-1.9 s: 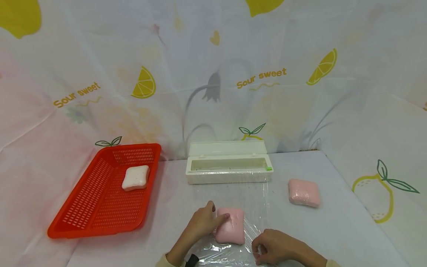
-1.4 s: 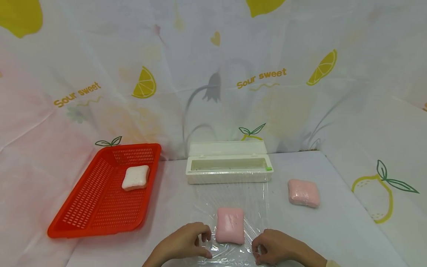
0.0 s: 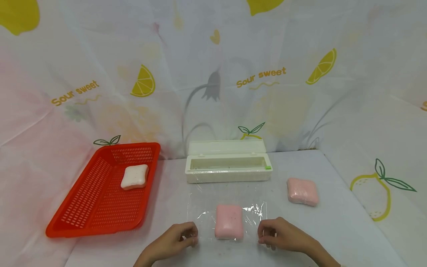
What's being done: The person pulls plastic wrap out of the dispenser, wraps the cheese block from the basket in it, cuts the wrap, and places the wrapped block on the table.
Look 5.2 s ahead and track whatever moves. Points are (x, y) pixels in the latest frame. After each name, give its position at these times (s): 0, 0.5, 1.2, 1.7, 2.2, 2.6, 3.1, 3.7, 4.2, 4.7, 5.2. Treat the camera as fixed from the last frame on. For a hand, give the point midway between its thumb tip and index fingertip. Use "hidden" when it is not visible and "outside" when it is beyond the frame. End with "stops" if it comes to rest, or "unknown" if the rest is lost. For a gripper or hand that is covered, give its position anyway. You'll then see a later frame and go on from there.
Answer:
pink cheese block: (229, 222) (229, 222) (229, 222) (230, 220) (229, 218) (228, 206) (229, 191) (229, 188) stops
clear plastic wrap sheet: (228, 213) (228, 209) (228, 209) (230, 209) (229, 208) (228, 199) (229, 188) stops
left hand: (194, 241) (196, 225) (194, 216) (218, 230) (219, 227) (215, 206) (216, 183) (217, 178) stops
right hand: (257, 243) (253, 222) (256, 214) (240, 228) (236, 227) (236, 207) (235, 184) (235, 177) (261, 166) stops

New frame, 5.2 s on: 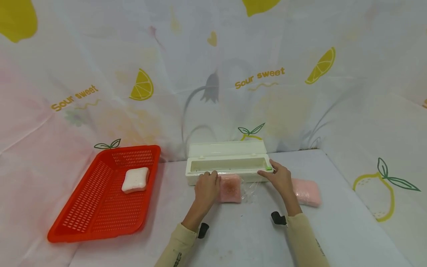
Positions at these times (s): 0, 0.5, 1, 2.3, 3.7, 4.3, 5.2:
pink cheese block: (230, 189) (230, 189) (230, 189) (230, 189) (230, 189) (228, 190) (229, 200)
clear plastic wrap sheet: (231, 188) (226, 188) (226, 188) (226, 188) (229, 187) (228, 189) (229, 200)
green slide cutter: (269, 168) (269, 168) (268, 169) (189, 172) hidden (188, 172) (188, 172)
left hand: (216, 179) (251, 168) (266, 169) (183, 171) (197, 177) (198, 186) (198, 208)
right hand: (262, 166) (263, 167) (267, 168) (261, 166) (257, 173) (255, 179) (252, 196)

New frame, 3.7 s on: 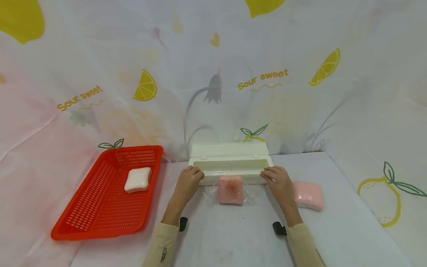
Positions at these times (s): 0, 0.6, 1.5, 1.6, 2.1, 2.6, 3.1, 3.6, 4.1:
pink cheese block: (231, 190) (230, 191) (231, 202) (231, 202) (232, 197) stops
clear plastic wrap sheet: (231, 188) (230, 190) (231, 202) (231, 202) (232, 197) stops
left hand: (199, 178) (200, 187) (199, 209) (200, 209) (203, 204) (210, 204) (214, 204) (213, 201) (214, 194)
right hand: (259, 175) (257, 181) (254, 198) (253, 199) (253, 197) (250, 200) (245, 194) (241, 197) (241, 200)

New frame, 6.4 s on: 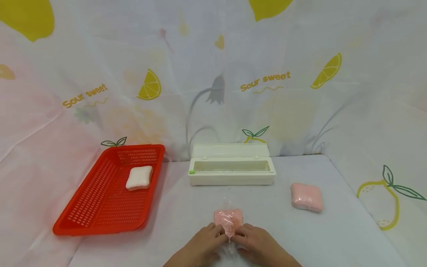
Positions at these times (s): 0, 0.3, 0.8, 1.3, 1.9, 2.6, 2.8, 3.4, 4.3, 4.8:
left hand: (219, 249) (226, 250) (222, 247) (222, 231) (225, 236) (226, 235) (236, 233) (228, 238) (229, 239) (224, 239)
right hand: (231, 248) (230, 249) (228, 248) (228, 231) (227, 230) (232, 229) (242, 219) (250, 212) (249, 214) (244, 226)

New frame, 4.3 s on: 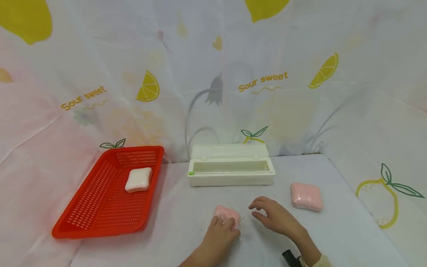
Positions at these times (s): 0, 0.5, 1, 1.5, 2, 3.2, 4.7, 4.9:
pink cheese block: (226, 221) (230, 221) (229, 218) (229, 218) (230, 219) (230, 222) (232, 227) (232, 226)
left hand: (229, 239) (224, 239) (222, 235) (225, 235) (220, 225) (226, 221) (222, 217) (219, 213)
right hand: (248, 214) (243, 226) (236, 237) (232, 240) (230, 225) (225, 220) (233, 219) (234, 216)

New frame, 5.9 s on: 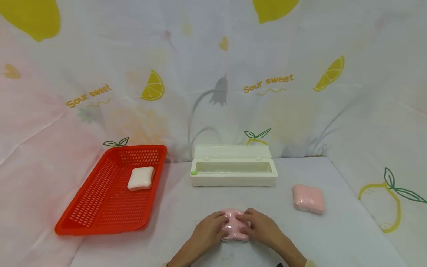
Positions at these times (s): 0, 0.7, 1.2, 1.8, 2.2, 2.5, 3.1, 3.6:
pink cheese block: (234, 225) (232, 225) (251, 223) (308, 226) (307, 226) (315, 227) stops
clear plastic wrap sheet: (234, 225) (232, 225) (251, 223) (308, 226) (307, 226) (315, 227) stops
left hand: (224, 228) (216, 222) (216, 222) (215, 222) (210, 216) (203, 197) (203, 172) (201, 173)
right hand: (235, 225) (229, 223) (248, 220) (304, 225) (298, 218) (280, 196) (254, 174) (247, 173)

